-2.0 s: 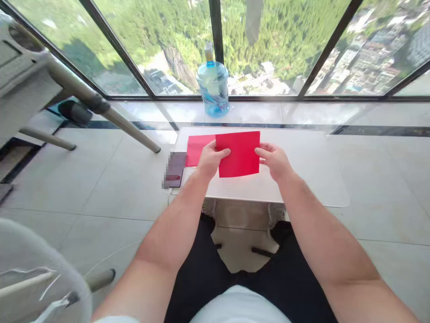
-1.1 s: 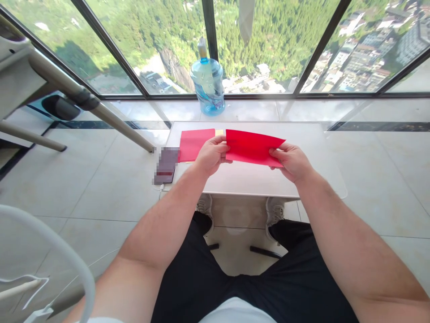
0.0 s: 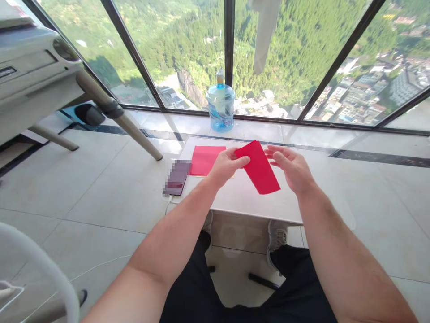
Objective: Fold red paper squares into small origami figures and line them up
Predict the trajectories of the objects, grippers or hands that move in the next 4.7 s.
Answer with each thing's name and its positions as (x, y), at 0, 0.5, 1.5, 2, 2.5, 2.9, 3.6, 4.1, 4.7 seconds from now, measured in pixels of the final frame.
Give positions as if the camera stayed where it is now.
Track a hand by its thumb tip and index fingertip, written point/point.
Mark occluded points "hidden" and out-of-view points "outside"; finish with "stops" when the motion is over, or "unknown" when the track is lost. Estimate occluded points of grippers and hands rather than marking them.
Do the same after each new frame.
red paper square: (259, 167) (258, 174) (257, 175) (249, 182) (247, 179) (246, 183) (248, 183) (254, 180) (259, 173)
left hand: (253, 157)/(249, 154) (256, 158)/(252, 159) (255, 159)/(252, 160) (254, 168)/(245, 171) (252, 160)/(248, 164) (250, 158)/(248, 162) (256, 164)/(252, 169) (256, 167)/(251, 172) (250, 165)/(244, 170)
right hand: (272, 153)/(268, 149) (260, 157)/(262, 163) (260, 157)/(262, 165) (257, 163)/(259, 164) (260, 159)/(261, 163) (258, 162)/(259, 166) (259, 164)/(259, 165) (267, 161)/(267, 164) (272, 158)/(272, 162)

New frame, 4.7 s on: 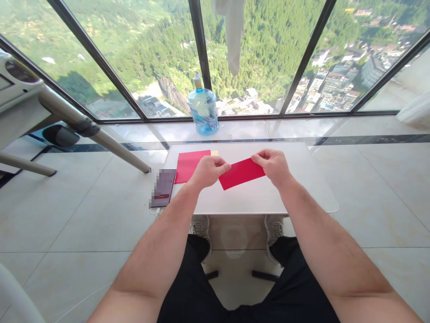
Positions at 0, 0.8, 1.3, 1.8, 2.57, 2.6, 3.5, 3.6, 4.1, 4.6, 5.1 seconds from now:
red paper square: (241, 172) (242, 169) (241, 172) (239, 171) (228, 164) (228, 163) (237, 168) (237, 166) (238, 157) (241, 169) (243, 180)
left hand: (231, 165)/(227, 171) (223, 162)/(223, 166) (230, 166)/(231, 169) (238, 168)/(237, 171) (221, 160)/(222, 165) (221, 160)/(222, 165) (225, 162)/(225, 167) (222, 160)/(222, 164) (230, 157)/(228, 161) (238, 163)/(238, 161) (235, 162)/(233, 164)
right hand: (251, 156)/(253, 160) (254, 156)/(256, 158) (250, 160)/(250, 161) (242, 168)/(241, 172) (259, 156)/(258, 159) (261, 154)/(259, 157) (250, 162)/(250, 166) (252, 161)/(252, 165) (249, 155)/(250, 158) (245, 158)/(248, 161) (239, 164)/(241, 169)

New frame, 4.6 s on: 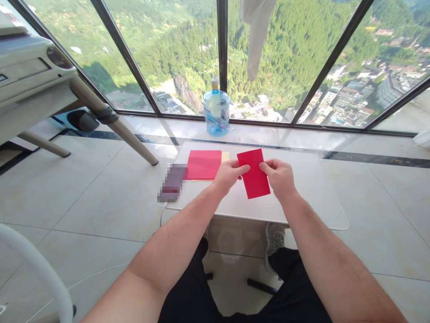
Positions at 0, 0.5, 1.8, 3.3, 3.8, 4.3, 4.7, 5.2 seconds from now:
red paper square: (253, 173) (254, 184) (252, 178) (255, 180) (250, 181) (253, 183) stops
left hand: (251, 167)/(251, 165) (248, 166)/(246, 167) (245, 169)/(246, 170) (251, 175)/(250, 177) (244, 178)/(249, 177) (245, 185)/(252, 181) stops
right hand: (259, 162)/(260, 166) (252, 168)/(253, 173) (261, 169)/(261, 173) (263, 167)/(264, 170) (262, 178)/(261, 177) (263, 178)/(261, 177) (262, 181)/(255, 180) (261, 182)/(254, 182)

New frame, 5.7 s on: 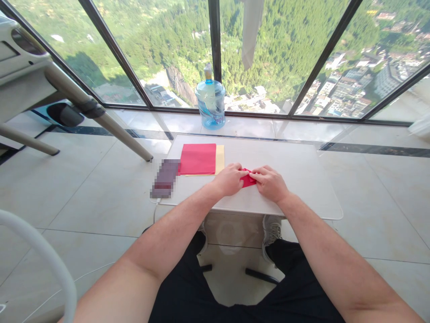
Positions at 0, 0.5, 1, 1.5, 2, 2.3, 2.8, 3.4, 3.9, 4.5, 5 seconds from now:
right hand: (256, 178)/(248, 177) (256, 178)/(248, 177) (256, 179)/(248, 179) (256, 179)/(248, 179) (256, 179)/(248, 179) (257, 179)/(248, 179) (258, 177)/(254, 179) (258, 177)/(253, 179) (259, 177)/(252, 173) (272, 177)/(261, 176) (259, 179)/(251, 173)

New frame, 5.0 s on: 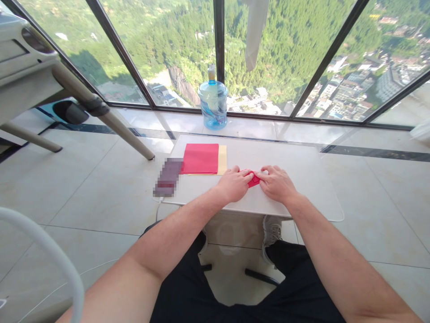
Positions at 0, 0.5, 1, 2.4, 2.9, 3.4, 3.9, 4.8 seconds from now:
red paper square: (253, 179) (252, 180) (254, 181) (254, 174) (254, 173) (253, 170) stops
right hand: (261, 180)/(253, 174) (270, 177)/(265, 169) (258, 177)/(255, 170) (257, 173)/(255, 168) (258, 184)/(261, 185) (261, 178)/(259, 180) (268, 178)/(260, 176) (260, 168)/(261, 170)

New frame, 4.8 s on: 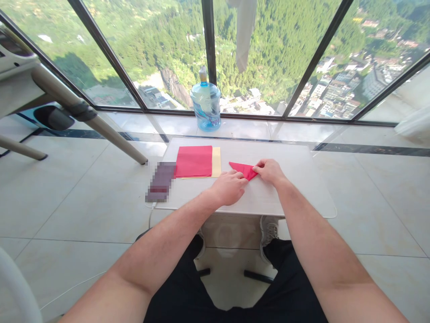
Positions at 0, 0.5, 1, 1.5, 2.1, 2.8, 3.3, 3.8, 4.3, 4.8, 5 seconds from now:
left hand: (243, 189)/(247, 186) (243, 190)/(247, 184) (243, 190)/(247, 185) (243, 191)/(247, 183) (252, 191)/(251, 177) (251, 184)/(250, 177) stops
right hand: (254, 168)/(255, 170) (253, 168)/(254, 170) (253, 168)/(254, 170) (253, 168)/(254, 170) (254, 168)/(257, 168) (257, 170)/(266, 169) (264, 167)/(264, 169) (258, 167)/(257, 169) stops

